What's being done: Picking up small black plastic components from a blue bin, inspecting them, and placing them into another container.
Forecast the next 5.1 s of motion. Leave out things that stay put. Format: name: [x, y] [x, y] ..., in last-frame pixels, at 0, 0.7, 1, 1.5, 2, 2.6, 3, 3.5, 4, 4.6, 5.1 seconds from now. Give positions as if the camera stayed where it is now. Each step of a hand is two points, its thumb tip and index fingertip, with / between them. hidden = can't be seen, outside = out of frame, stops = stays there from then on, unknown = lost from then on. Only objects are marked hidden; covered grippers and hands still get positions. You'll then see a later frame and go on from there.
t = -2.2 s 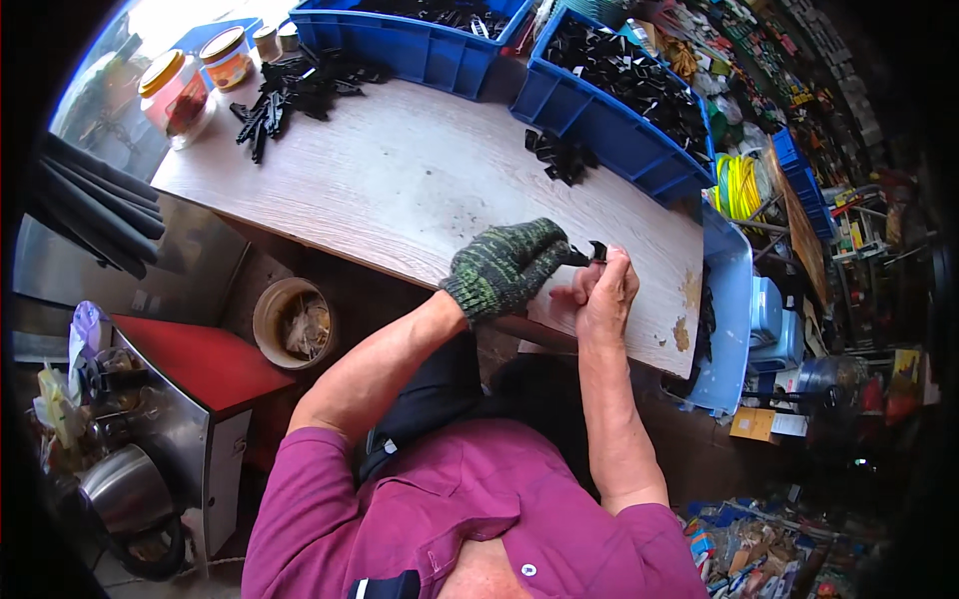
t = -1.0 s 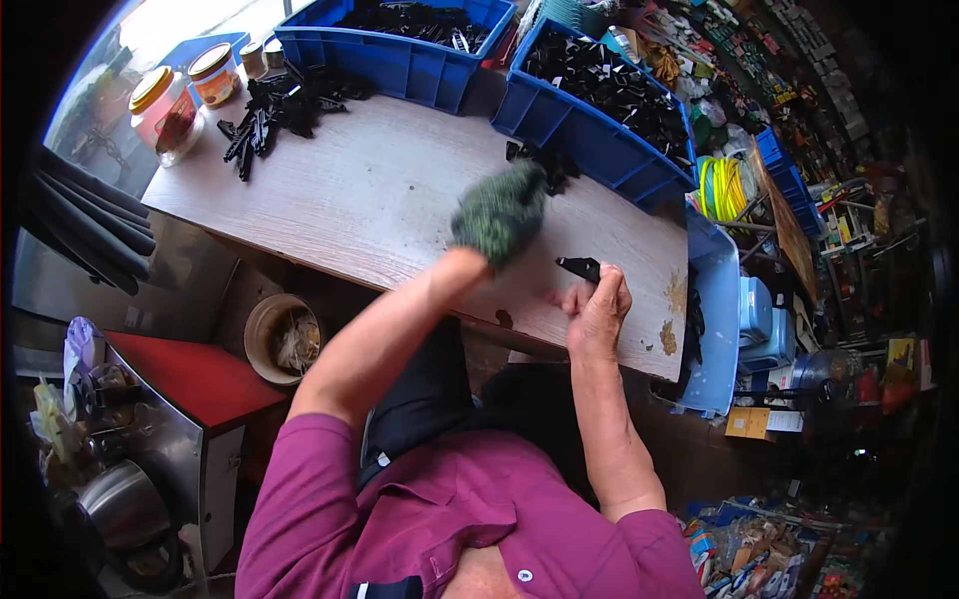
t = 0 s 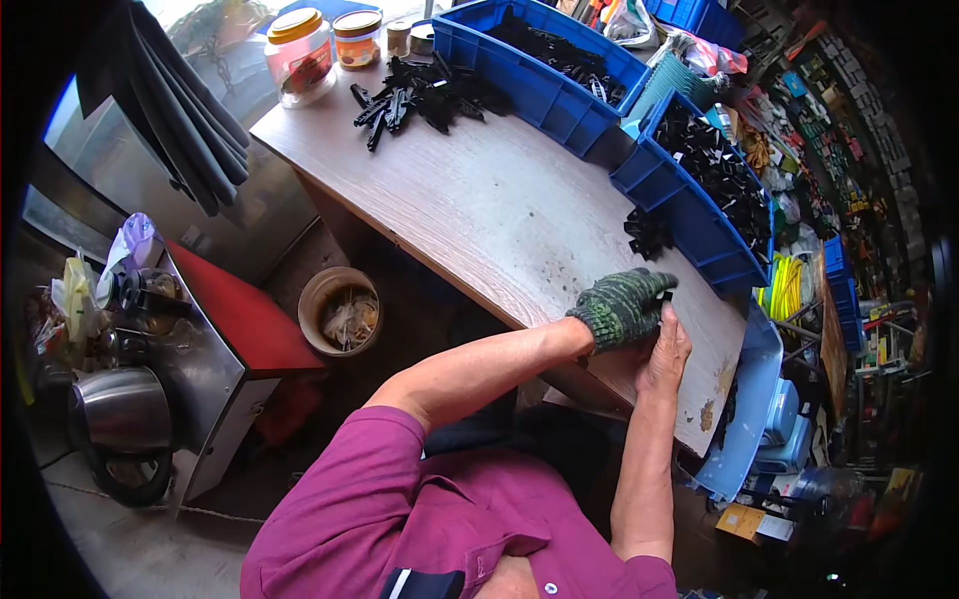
small black plastic clip: [682, 318] [663, 317] [662, 315] [665, 318] [663, 317] [661, 316] [657, 320] [654, 320] [652, 321] [707, 334] [741, 344]
long black plastic housing: hidden hidden [497, 171] [517, 178] [535, 184] [577, 256] [646, 321] [651, 326] [641, 318] [699, 329] [735, 336]
left hand: [661, 309]/[668, 277] [418, 126]/[417, 104] [454, 163]/[467, 144] [518, 193]/[526, 183] [534, 185]/[522, 181] [570, 261]/[567, 249] [634, 310]/[633, 304] [645, 310]/[645, 296] [634, 310]/[632, 305] unknown
right hand: [666, 307]/[655, 300] [678, 311]/[657, 326] [677, 309]/[656, 325] [680, 312]/[657, 326] [676, 311]/[655, 329] [677, 312]/[657, 329] [675, 317]/[654, 318] [669, 318]/[656, 333] [667, 316]/[651, 327] [669, 321]/[657, 340] [754, 340]/[740, 342]

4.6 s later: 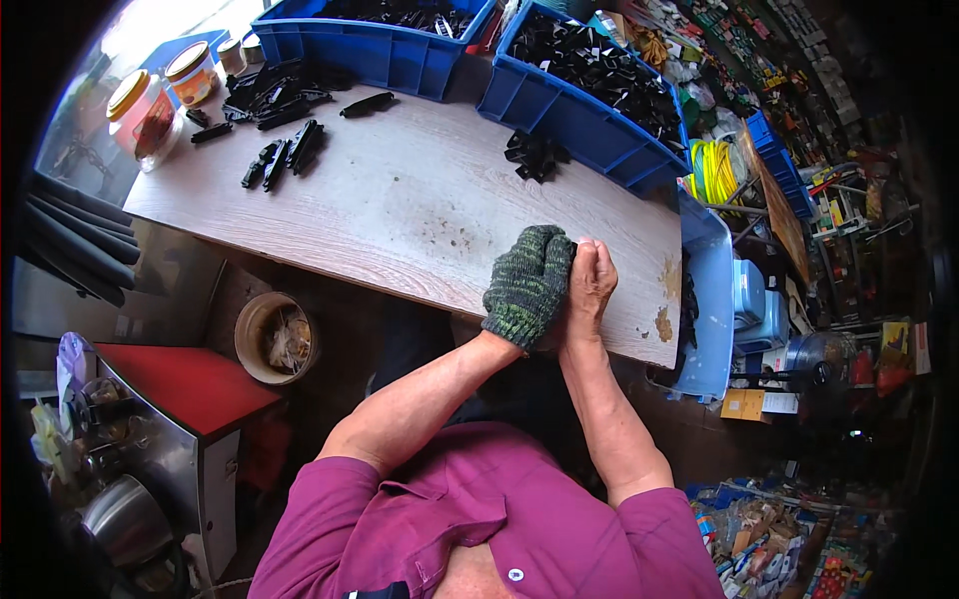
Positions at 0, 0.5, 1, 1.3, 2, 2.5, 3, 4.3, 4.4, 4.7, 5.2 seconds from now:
small black plastic clip: [635, 241] [679, 240] hidden hidden hidden hidden hidden hidden hidden hidden hidden
long black plastic housing: [624, 238] [670, 233] hidden hidden hidden hidden hidden hidden hidden hidden hidden
small black plastic clip: hidden hidden hidden [547, 178] [552, 205] [555, 226] [554, 225] hidden hidden [605, 232] hidden
long black plastic housing: [367, 105] [367, 105] [367, 105] [367, 105] [367, 105] [367, 105] [403, 109] hidden hidden [593, 233] hidden
right hand: [586, 239]/[579, 263] [692, 233]/[678, 238] [566, 159]/[568, 176] [544, 155]/[552, 166] [570, 202]/[569, 211] [567, 208]/[561, 240] [570, 210]/[561, 237] [576, 229]/[573, 251] [576, 229]/[572, 249] [617, 223]/[608, 237] [605, 186]/[605, 206]

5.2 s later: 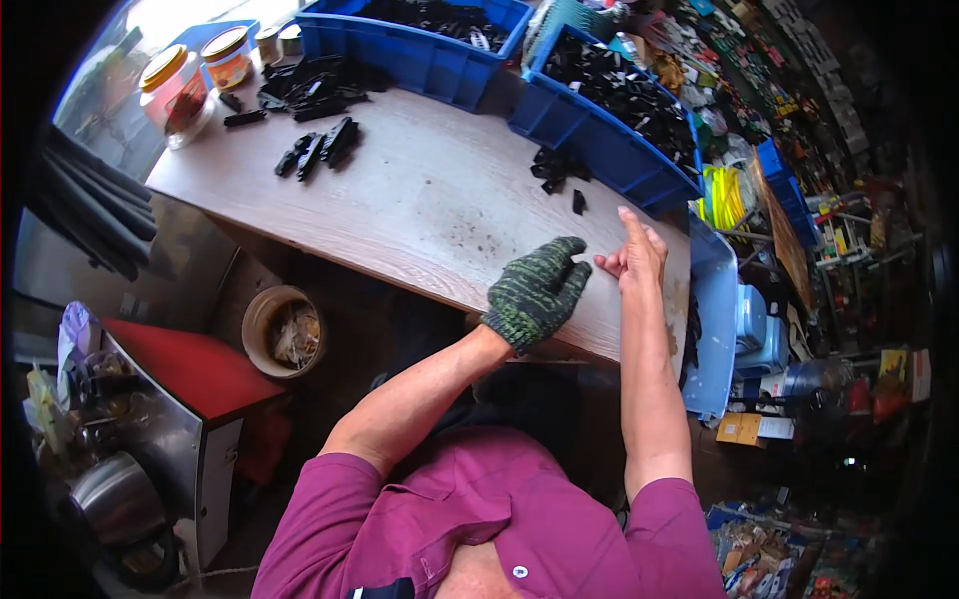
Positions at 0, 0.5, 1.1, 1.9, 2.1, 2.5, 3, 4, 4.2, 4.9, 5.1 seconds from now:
small black plastic clip: [578, 202] [578, 205] [571, 217] [557, 239] [566, 239] [577, 240] hidden hidden hidden hidden hidden
long black plastic housing: [343, 144] [343, 144] [343, 144] [365, 134] [401, 149] [564, 253] [571, 250] hidden hidden hidden hidden
left hand: [581, 269]/[578, 244] [580, 253]/[572, 229] [551, 251]/[544, 236] [366, 138]/[355, 137] [395, 163]/[386, 155] [549, 255]/[544, 241] [559, 249]/[555, 233] [569, 261]/[566, 240] [569, 263]/[568, 243] [564, 220]/[550, 208] [574, 233]/[566, 223]
right hand: [625, 207]/[623, 226] [587, 193]/[589, 205] [563, 215]/[553, 230] [576, 222]/[567, 245] [585, 223]/[571, 249] [600, 230]/[576, 237] [584, 239]/[580, 266] [590, 194]/[589, 208] [565, 182]/[568, 195] [572, 216]/[571, 219] [585, 215]/[582, 222]

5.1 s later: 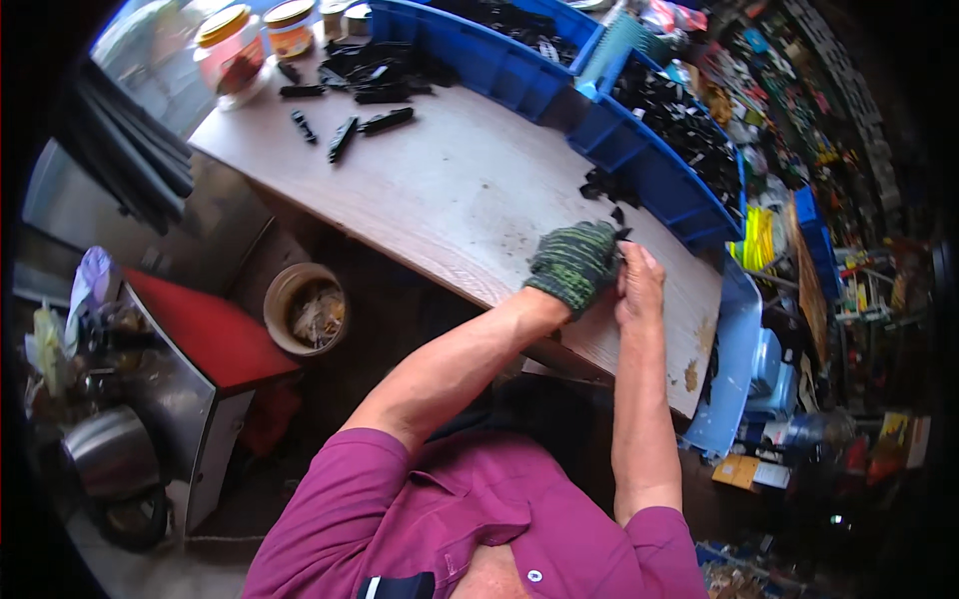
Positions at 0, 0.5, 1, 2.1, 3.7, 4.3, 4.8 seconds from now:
long black plastic housing: [387, 120] [387, 120] hidden [608, 265] hidden hidden hidden
long black plastic housing: [343, 139] [343, 139] [343, 139] [343, 139] [484, 185] stops
left hand: [612, 255]/[605, 245] [541, 188]/[525, 157] [404, 116]/[386, 106] [590, 266]/[590, 254] [482, 187]/[461, 183] [522, 213]/[520, 187] [594, 230]/[588, 220]
right hand: [624, 239]/[620, 246] [628, 240]/[617, 270] [633, 243]/[622, 278] [637, 256]/[615, 255] [639, 218]/[638, 226] [611, 212]/[615, 220] [608, 218]/[607, 225]

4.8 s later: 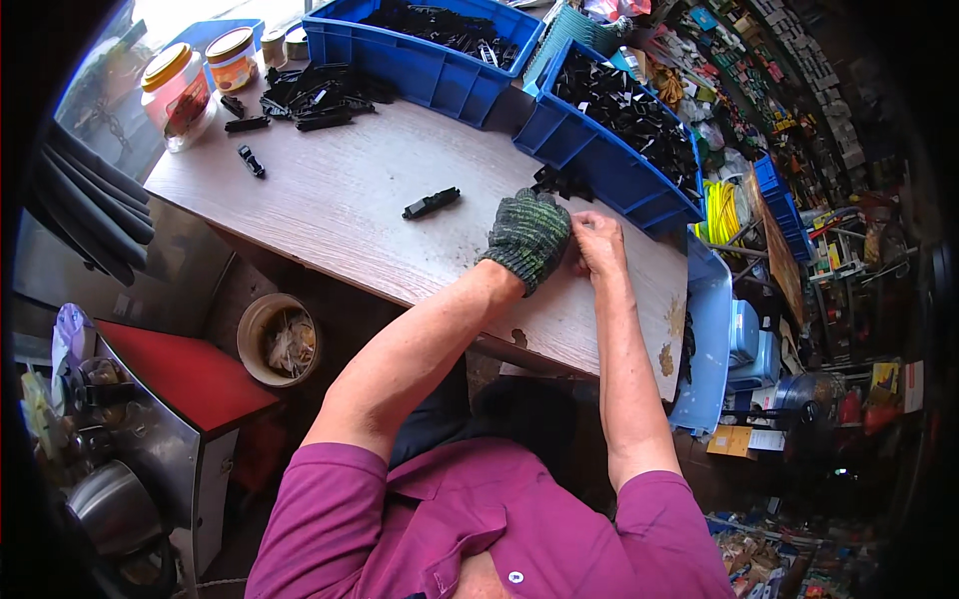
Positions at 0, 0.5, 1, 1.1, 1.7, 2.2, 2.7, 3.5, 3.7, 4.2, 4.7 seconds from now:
small black plastic clip: hidden hidden hidden [555, 249] [559, 248] [554, 254] [549, 261] [687, 268] hidden hidden hidden
long black plastic housing: [432, 202] [432, 202] [432, 202] [432, 202] [542, 258] [540, 259] [538, 261] [683, 269] hidden hidden hidden
small black plastic clip: hidden hidden hidden hidden hidden hidden hidden hidden hidden [582, 234] [575, 256]
long black plastic housing: [252, 160] [252, 160] [252, 160] [252, 160] [252, 160] [252, 160] [252, 160] [252, 160] [252, 160] [252, 160] [346, 186]
left hand: [554, 229]/[548, 220] [566, 245]/[561, 225] [551, 260]/[551, 235] [533, 251]/[527, 218] [519, 260]/[518, 246] [538, 266]/[535, 246] [251, 164]/[252, 144] [535, 182]/[532, 177] [541, 188]/[544, 182] [572, 245]/[563, 228] [470, 191]/[460, 154]
right hand: [568, 215]/[568, 221] [582, 206]/[567, 221] [578, 229]/[547, 231] [573, 232]/[552, 247] [578, 238]/[553, 254] [560, 251]/[552, 268] [570, 245]/[556, 268] [664, 273]/[650, 276] [629, 256]/[615, 263] [589, 237]/[576, 247] [592, 245]/[573, 272]

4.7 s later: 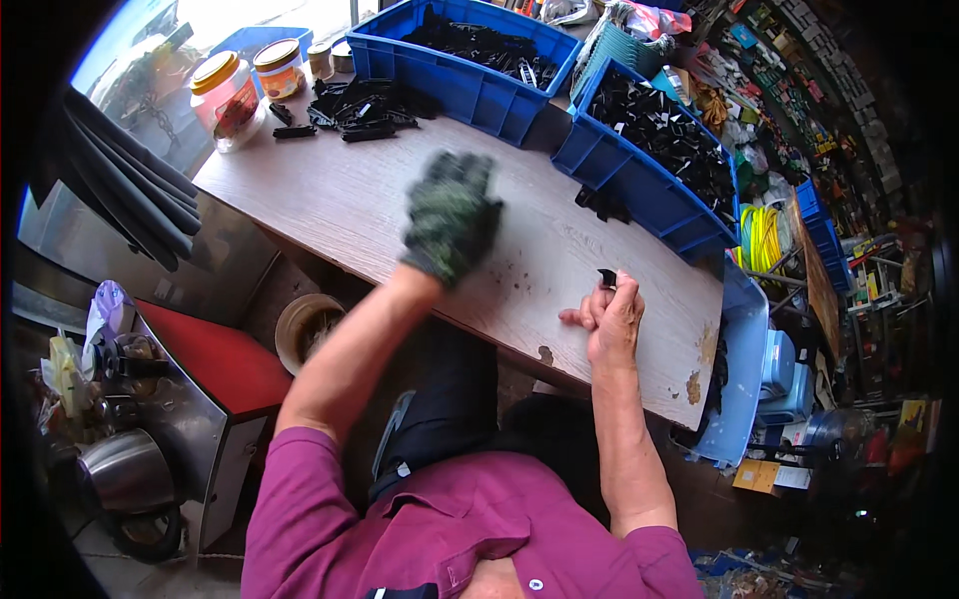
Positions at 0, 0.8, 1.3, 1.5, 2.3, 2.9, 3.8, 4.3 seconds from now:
long black plastic housing: [381, 199] [590, 289] [608, 300] [609, 288] hidden hidden hidden hidden
small black plastic clip: hidden hidden hidden hidden [626, 273] [614, 296] stops
long black plastic housing: [369, 135] [369, 135] [369, 135] [369, 135] [369, 135] [392, 152] [432, 184] hidden
left hand: [506, 210]/[498, 173] [577, 279]/[576, 278] [586, 287]/[589, 267] [576, 196]/[569, 192] [623, 277]/[616, 245] [408, 135]/[400, 128] [432, 186]/[420, 183] [496, 255]/[490, 240]
right hand: [623, 269]/[604, 294] [625, 280]/[608, 290] [622, 285]/[612, 304] [633, 284]/[618, 302] [638, 275]/[623, 277] [628, 283]/[608, 312] [629, 282]/[610, 313] [631, 286]/[612, 320]

